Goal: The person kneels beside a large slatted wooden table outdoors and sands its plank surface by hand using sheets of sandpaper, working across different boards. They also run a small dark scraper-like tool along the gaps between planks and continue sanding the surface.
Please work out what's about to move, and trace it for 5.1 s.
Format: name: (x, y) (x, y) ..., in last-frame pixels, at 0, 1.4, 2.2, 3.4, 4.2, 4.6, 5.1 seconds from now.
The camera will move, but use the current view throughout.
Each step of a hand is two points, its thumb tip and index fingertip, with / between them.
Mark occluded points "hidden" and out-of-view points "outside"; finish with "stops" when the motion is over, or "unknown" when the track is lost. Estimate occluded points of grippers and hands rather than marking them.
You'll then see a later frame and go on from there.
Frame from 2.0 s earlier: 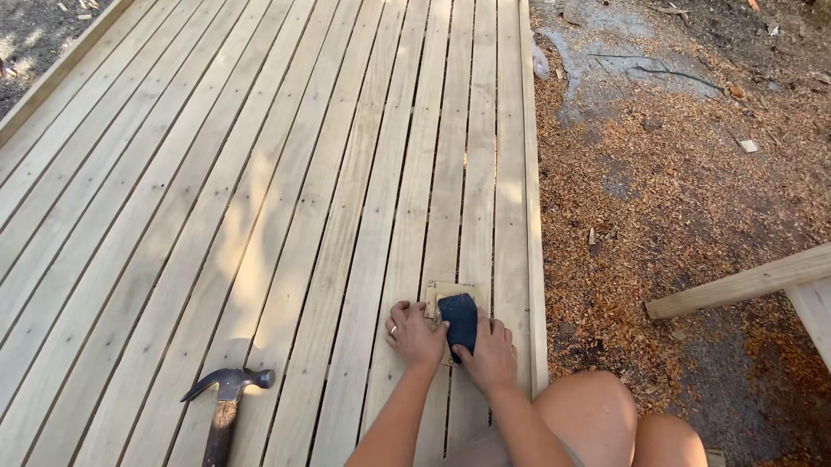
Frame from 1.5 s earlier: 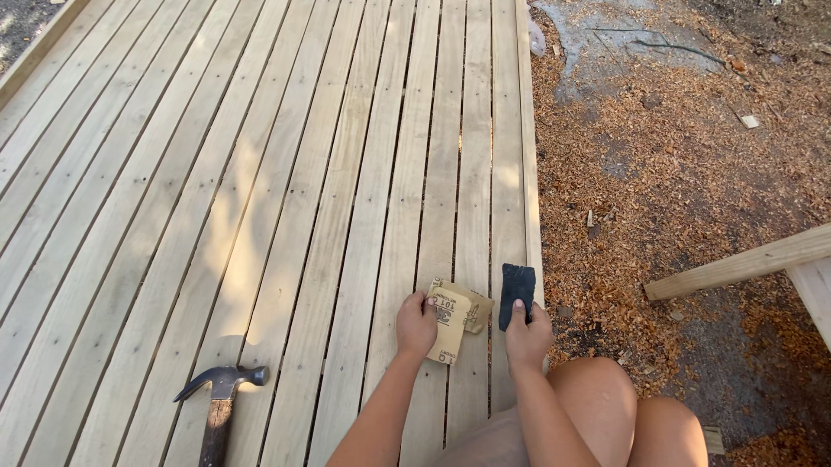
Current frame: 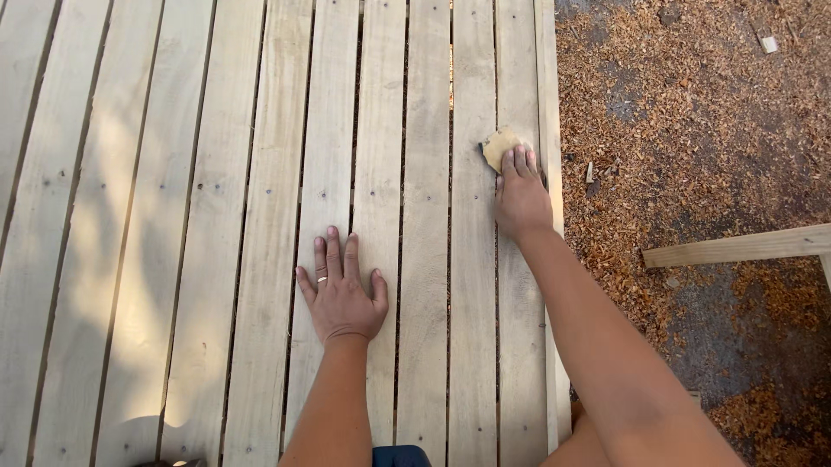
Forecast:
worn sandpaper sheet with dark grit and tan back: (504, 152) (475, 334) (496, 328) (506, 379) (503, 356) (511, 120) (505, 113)
left hand: (374, 273)/(349, 235) (372, 272)/(347, 233) (373, 270)/(349, 231) (373, 270)/(350, 231) (373, 251)/(352, 221) (398, 202)/(380, 162) (403, 204)/(382, 162)
right hand: (502, 173)/(510, 144) (607, 294)/(647, 261) (491, 361)/(496, 325) (457, 409)/(505, 370) (464, 352)/(505, 317) (463, 152)/(510, 120) (465, 164)/(506, 125)

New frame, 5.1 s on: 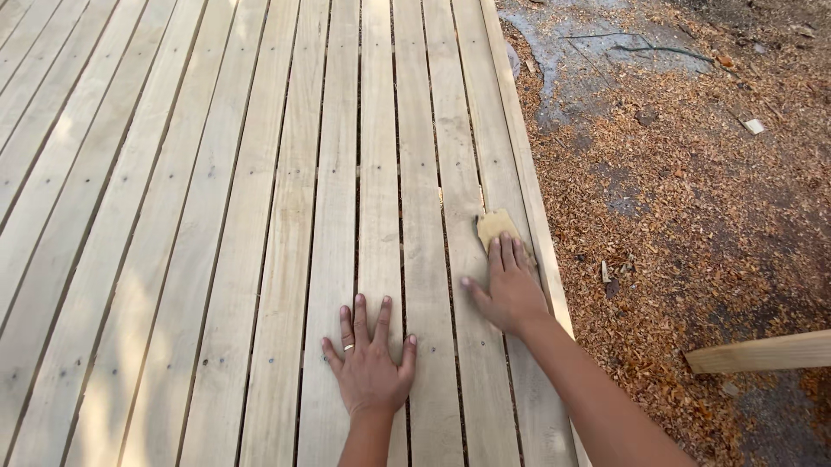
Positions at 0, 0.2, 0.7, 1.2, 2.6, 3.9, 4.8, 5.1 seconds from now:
worn sandpaper sheet with dark grit and tan back: (500, 236) (497, 209) (492, 157) outside (488, 171) (503, 189) (504, 191) (506, 245)

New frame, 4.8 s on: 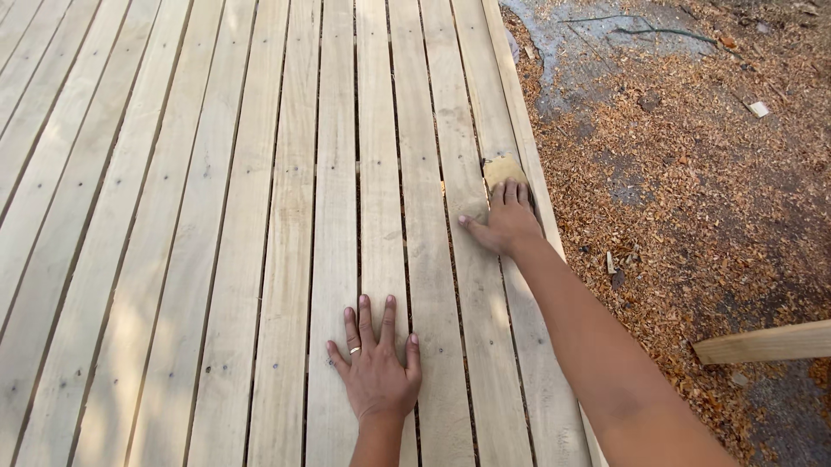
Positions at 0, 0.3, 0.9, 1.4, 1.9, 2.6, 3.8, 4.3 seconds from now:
worn sandpaper sheet with dark grit and tan back: (506, 180) (511, 239) (543, 386) outside outside (553, 446) outside outside
left hand: (410, 336)/(390, 296) (412, 331)/(389, 292) (413, 446)/(388, 401) (418, 448)/(393, 401) (415, 440)/(391, 394) outside outside outside
right hand: (460, 220)/(503, 183) (468, 285)/(509, 244) (492, 417)/(531, 372) outside outside (519, 459)/(531, 410) outside outside

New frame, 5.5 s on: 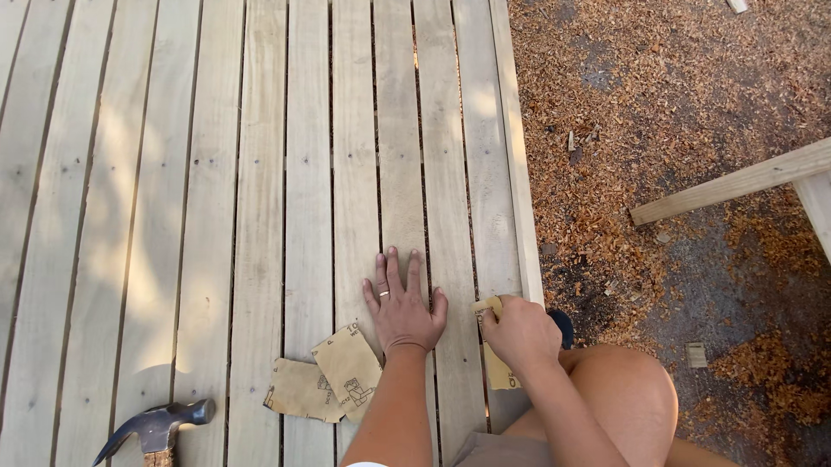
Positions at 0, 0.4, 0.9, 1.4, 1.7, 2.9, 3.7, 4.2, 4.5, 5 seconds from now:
yellow-backed sandpaper sheet printed 101 C: (497, 348) (493, 357) (491, 328) (492, 356) (490, 358) (487, 362) (485, 342) (486, 343) (487, 345) (488, 357)
right hand: (490, 308)/(503, 309) (485, 314)/(496, 314) (485, 308)/(495, 303) (480, 306)/(488, 308) stops

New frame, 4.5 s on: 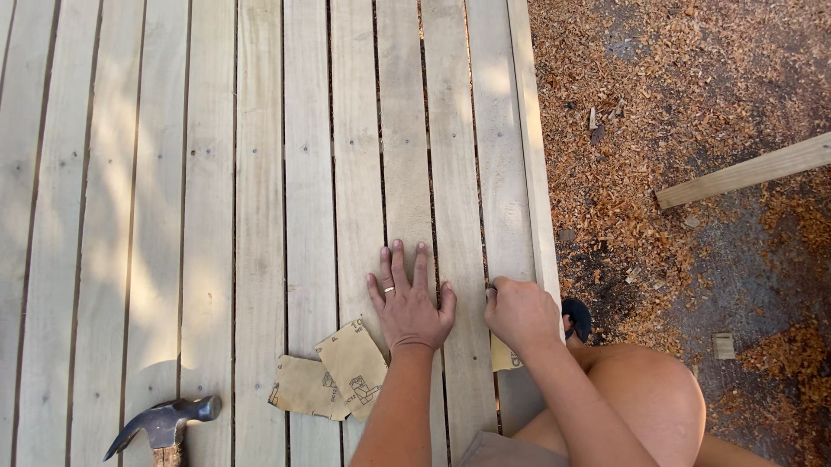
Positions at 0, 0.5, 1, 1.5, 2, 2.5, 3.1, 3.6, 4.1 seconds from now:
yellow-backed sandpaper sheet printed 101 C: (500, 339) (502, 352) (501, 346) (497, 331) (497, 331) (527, 286) (551, 244) (541, 259) (493, 225)
left hand: (444, 285)/(418, 244) (444, 285)/(419, 244) (444, 284)/(419, 243) (443, 284)/(417, 243) (443, 285)/(418, 244) (441, 283)/(417, 241) (467, 287)/(461, 242) (436, 247)/(423, 207) (432, 250)/(409, 208)
right hand: (491, 298)/(502, 304) (491, 298)/(499, 301) (492, 296)/(501, 302) (490, 290)/(499, 295) (488, 290)/(496, 293) (549, 255)/(561, 256) (563, 242)/(566, 236) (549, 232)/(557, 211) (492, 215)/(499, 210)

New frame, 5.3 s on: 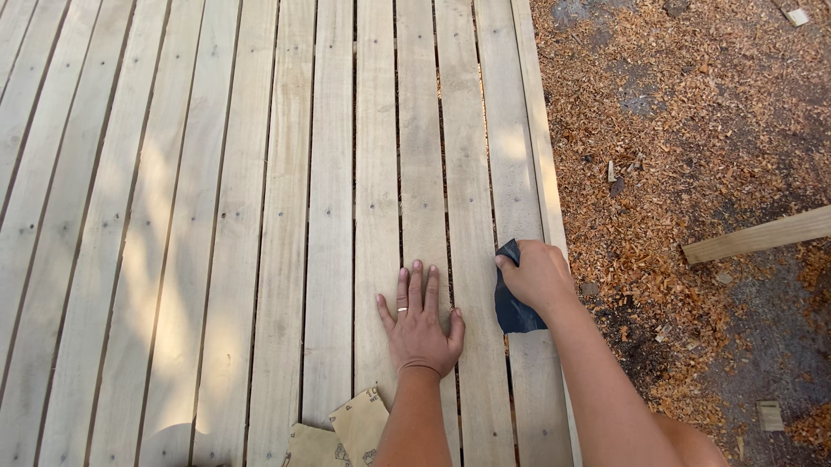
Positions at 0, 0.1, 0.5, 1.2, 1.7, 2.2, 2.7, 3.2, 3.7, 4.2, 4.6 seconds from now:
yellow-backed sandpaper sheet printed 101 C: (514, 291) (515, 289) (516, 287) (504, 284) (514, 311) (504, 275) (496, 281) (491, 256) (489, 285) (485, 262) (488, 268)
right hand: (502, 262)/(515, 264) (502, 261)/(516, 262) (501, 260)/(520, 260) (504, 266)/(512, 255) (505, 286)/(516, 282) (499, 259)/(509, 266) (499, 289)/(496, 270) stops

